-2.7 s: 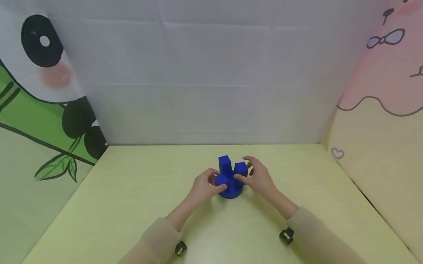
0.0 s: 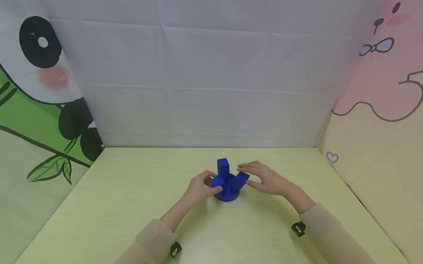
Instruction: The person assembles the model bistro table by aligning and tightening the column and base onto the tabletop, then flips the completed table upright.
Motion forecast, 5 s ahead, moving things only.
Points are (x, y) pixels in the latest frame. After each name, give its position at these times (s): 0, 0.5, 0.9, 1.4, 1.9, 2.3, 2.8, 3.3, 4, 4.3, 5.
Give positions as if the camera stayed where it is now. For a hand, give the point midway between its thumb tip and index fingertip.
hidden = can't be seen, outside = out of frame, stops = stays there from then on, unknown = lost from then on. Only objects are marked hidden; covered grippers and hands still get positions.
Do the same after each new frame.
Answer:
right hand: (236, 176) (235, 179) (231, 181) (228, 176) (228, 177) (227, 177) (228, 174) (228, 170) (228, 172) (231, 172) (232, 170)

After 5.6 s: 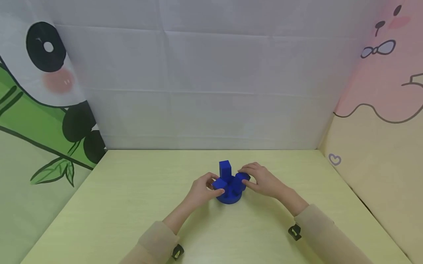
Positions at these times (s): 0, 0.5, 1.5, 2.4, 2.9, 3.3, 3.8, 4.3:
blue round tabletop with attached legs: (229, 191) (229, 191) (229, 191) (230, 188) (232, 187) (235, 189) (236, 189) (228, 180)
blue block-shaped table leg: (241, 180) (242, 182) (242, 183) (243, 173) (244, 173) (250, 174) (247, 183) (243, 193)
left hand: (216, 184) (215, 185) (215, 185) (220, 167) (220, 163) (220, 161) (222, 191) (217, 181)
right hand: (234, 176) (235, 179) (235, 180) (234, 191) (233, 188) (239, 185) (241, 180) (234, 177)

